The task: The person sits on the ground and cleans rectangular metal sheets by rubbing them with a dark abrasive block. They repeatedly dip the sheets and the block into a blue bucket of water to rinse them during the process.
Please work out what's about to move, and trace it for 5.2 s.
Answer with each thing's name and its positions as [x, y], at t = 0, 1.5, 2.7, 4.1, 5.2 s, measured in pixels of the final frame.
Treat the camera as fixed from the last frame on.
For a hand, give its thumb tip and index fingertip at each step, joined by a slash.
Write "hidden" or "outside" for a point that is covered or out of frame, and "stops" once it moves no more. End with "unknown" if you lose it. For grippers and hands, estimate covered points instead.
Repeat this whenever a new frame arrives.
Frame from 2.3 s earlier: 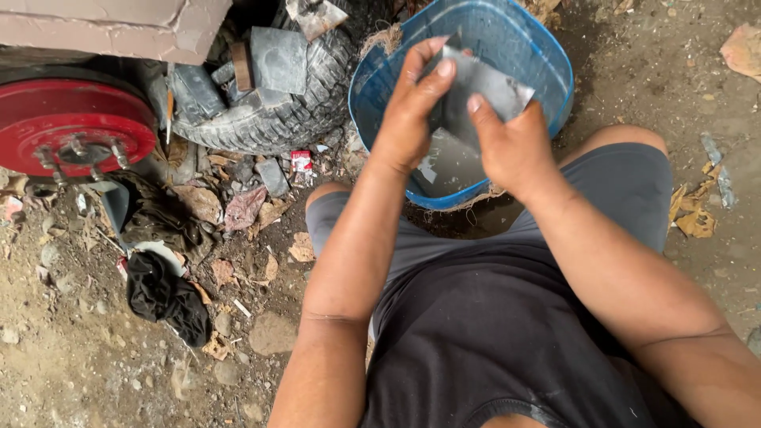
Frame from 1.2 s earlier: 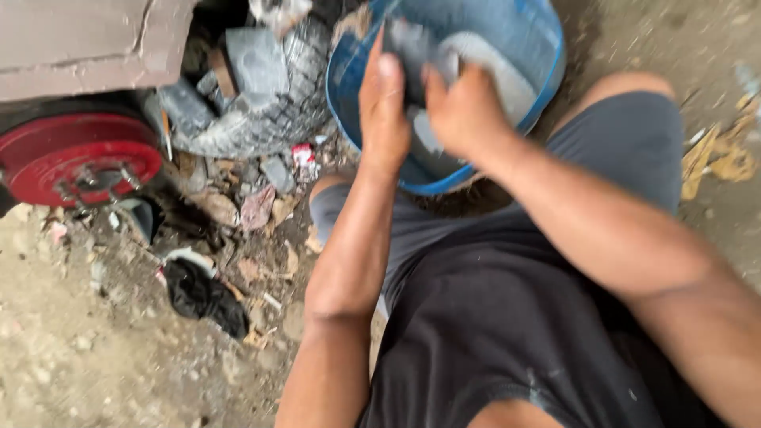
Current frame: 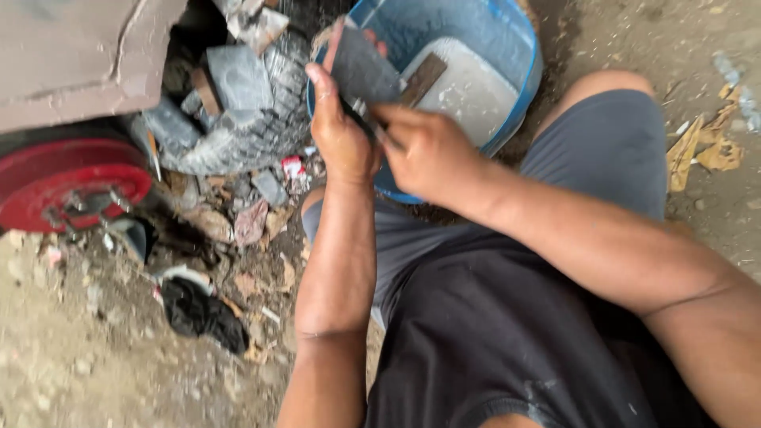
dark grey metal sheet: [363, 68] [378, 75] [358, 74] [373, 101] [356, 80]
light silvery metal sheet: [375, 125] [406, 108] [445, 55] [448, 77] [452, 78]
left hand: [316, 78]/[351, 33] [332, 83]/[378, 38] [309, 95]/[323, 54] [397, 103]/[380, 78] [393, 95]/[323, 56]
right hand: [382, 124]/[377, 115] [400, 114]/[397, 123] [438, 67]/[435, 82] [441, 79]/[428, 49] [449, 70]/[440, 44]

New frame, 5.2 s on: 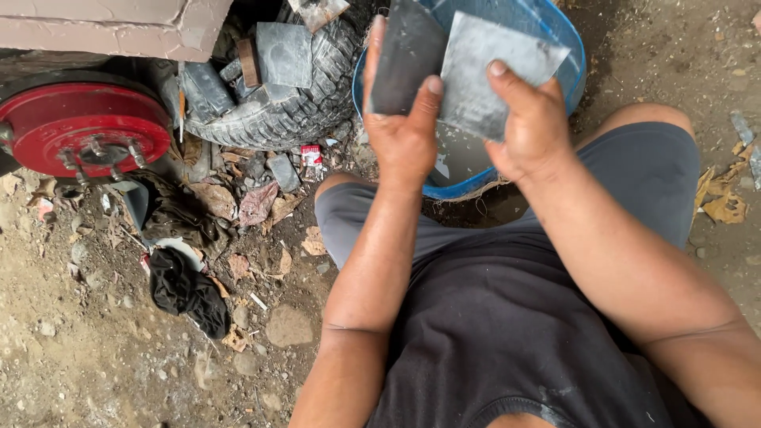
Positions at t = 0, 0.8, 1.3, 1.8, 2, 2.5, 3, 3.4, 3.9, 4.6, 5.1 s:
dark grey metal sheet: [407, 59] [421, 108] [409, 90] [466, 82] [385, 61] [398, 39] [366, 86] [330, 211] [428, 139] [473, 162] [492, 172]
light silvery metal sheet: [497, 77] [510, 54] [514, 58] [511, 98] [485, 108] [469, 109] [484, 79] [498, 175] [451, 94] [481, 49] [491, 54]
left hand: [439, 82]/[380, 29] [445, 128]/[444, 110] [423, 100]/[420, 69] [457, 93]/[467, 66] [403, 58]/[378, 30] [399, 32]/[382, 17] [372, 91]/[354, 79] [329, 221]/[320, 215] [421, 160]/[418, 141] [498, 182]/[498, 173] [505, 178]/[499, 163]
right hand: [498, 68]/[491, 43] [512, 50]/[503, 32] [534, 40]/[517, 30] [493, 108]/[482, 111] [496, 114]/[494, 100] [486, 123]/[491, 131] [489, 89]/[495, 95] [495, 168]/[503, 164] [467, 95]/[487, 92] [500, 65]/[500, 79] [491, 40]/[495, 47]

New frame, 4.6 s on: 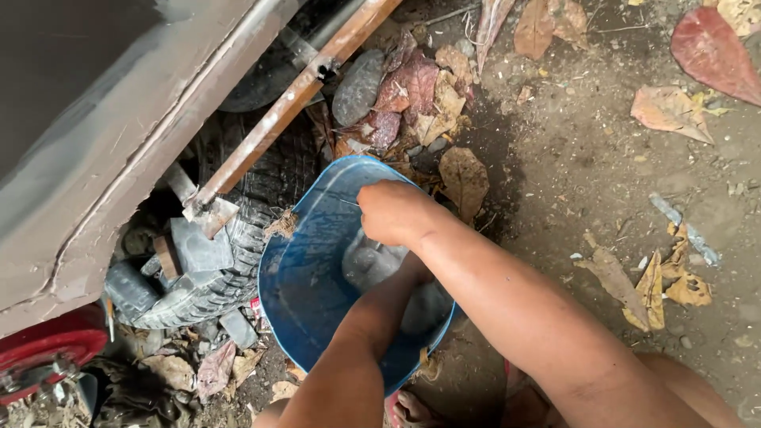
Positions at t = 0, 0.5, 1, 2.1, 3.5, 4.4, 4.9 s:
dark grey metal sheet: [402, 271] [434, 262] [339, 262] hidden hidden hidden hidden
light silvery metal sheet: [351, 204] [354, 215] [358, 226] [324, 273] [346, 267] [339, 298] [365, 257]
left hand: [445, 267]/[445, 256] [446, 268]/[439, 251] [346, 271]/[338, 259] [348, 279]/[341, 247] [308, 264]/[293, 232] [352, 291]/[337, 261] [343, 291]/[329, 264]
right hand: [370, 216]/[379, 221] [354, 199]/[366, 195] [344, 212]/[344, 211] [298, 257]/[330, 239] [339, 257]/[342, 242] [353, 285]/[319, 242] [373, 241]/[375, 202]

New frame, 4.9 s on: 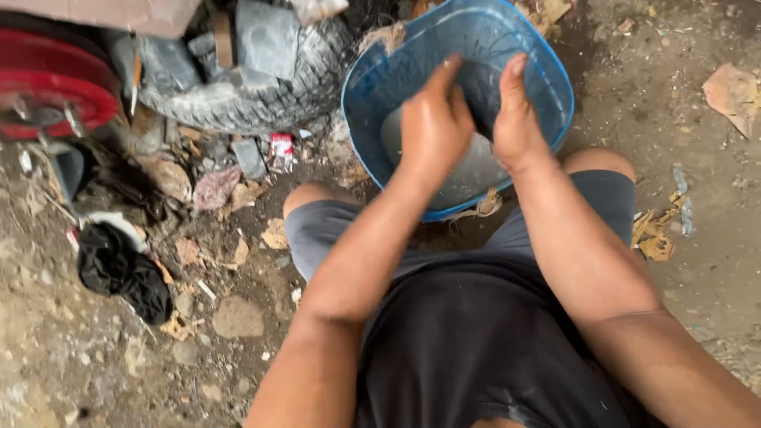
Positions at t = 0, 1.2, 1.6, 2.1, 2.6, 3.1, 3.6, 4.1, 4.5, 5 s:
dark grey metal sheet: hidden hidden hidden hidden hidden hidden hidden hidden [426, 28] [400, 59]
light silvery metal sheet: [482, 95] [495, 70] [491, 72] [489, 97] [490, 83] [504, 68] [505, 81] [489, 84] [502, 82] [494, 122]
left hand: [467, 109]/[478, 68] [473, 148]/[485, 107] [477, 139]/[491, 96] [487, 144]/[503, 99] [500, 111]/[517, 68] [499, 103]/[512, 61] [490, 81]/[496, 42] [471, 96]/[476, 60] [435, 46]/[427, 11] [393, 49]/[372, 42]
right hand: [533, 61]/[508, 47] [541, 37]/[477, 35] [535, 45]/[474, 43] [573, 52]/[480, 33] [556, 55]/[509, 32] [577, 45]/[508, 33] [553, 60]/[500, 37] [521, 67]/[491, 80] [527, 64]/[512, 52] [501, 119]/[492, 87]

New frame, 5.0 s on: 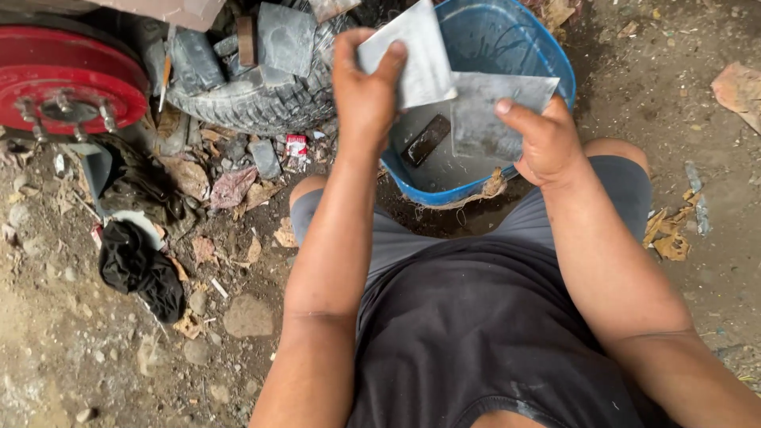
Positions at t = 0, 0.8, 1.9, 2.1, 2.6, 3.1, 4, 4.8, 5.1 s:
dark grey metal sheet: [408, 57] [420, 65] [438, 66] [438, 72] [433, 101] [433, 110] [420, 79] [442, 86] [433, 80]
light silvery metal sheet: [499, 115] [497, 102] [524, 88] [516, 93] [502, 94] [497, 95] [489, 88] [509, 90] [488, 100]
left hand: [401, 47]/[381, 41] [415, 87]/[405, 75] [448, 89]/[435, 70] [457, 100]/[437, 71] [456, 106]/[447, 73] [463, 109]/[458, 100] [376, 111]/[438, 67] [465, 98]/[460, 82] [464, 112]/[470, 128]
right hand: [506, 111]/[496, 82] [507, 88]/[509, 67] [527, 86]/[528, 65] [512, 92]/[524, 55] [502, 94]/[500, 71] [491, 94]/[483, 82] [495, 84]/[493, 57] [500, 87]/[495, 77] [486, 94]/[482, 69]

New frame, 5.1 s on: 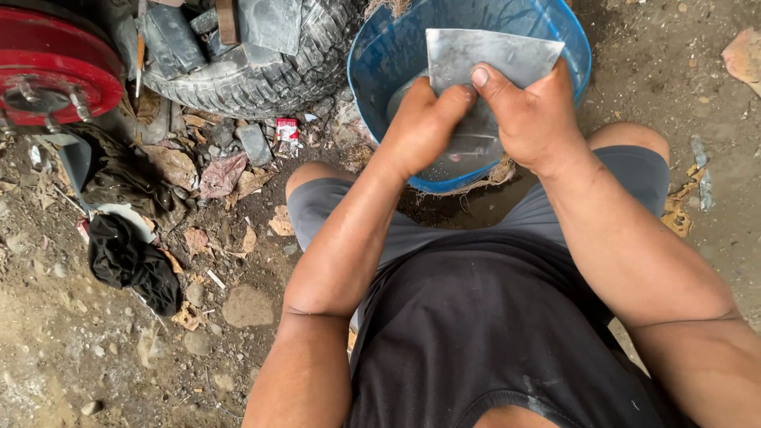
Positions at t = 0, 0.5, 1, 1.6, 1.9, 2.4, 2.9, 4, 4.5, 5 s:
dark grey metal sheet: [430, 60] [414, 49] [444, 63] [419, 40] [431, 42] [424, 29] [447, 90] [456, 80] [442, 105] [457, 75]
light silvery metal sheet: [490, 81] [521, 81] [524, 62] [497, 90] [502, 89] [498, 88] [559, 43] [522, 78] [548, 67] [535, 80]
left hand: [465, 94]/[471, 112] [424, 69]/[426, 50] [456, 94]/[454, 63] [429, 64]/[434, 31] [437, 67]/[445, 31] [429, 60]/[445, 26] [454, 101]/[462, 59] [479, 93]/[470, 50] [438, 121]/[436, 103] [465, 126]/[499, 81]
right hand: [488, 75]/[484, 46] [530, 70]/[527, 50] [521, 65]/[518, 52] [500, 82]/[497, 62] [499, 80]/[498, 61] [500, 77]/[503, 54] [566, 35]/[561, 19] [519, 77]/[519, 59] [554, 57]/[553, 47] [547, 59]/[531, 48]

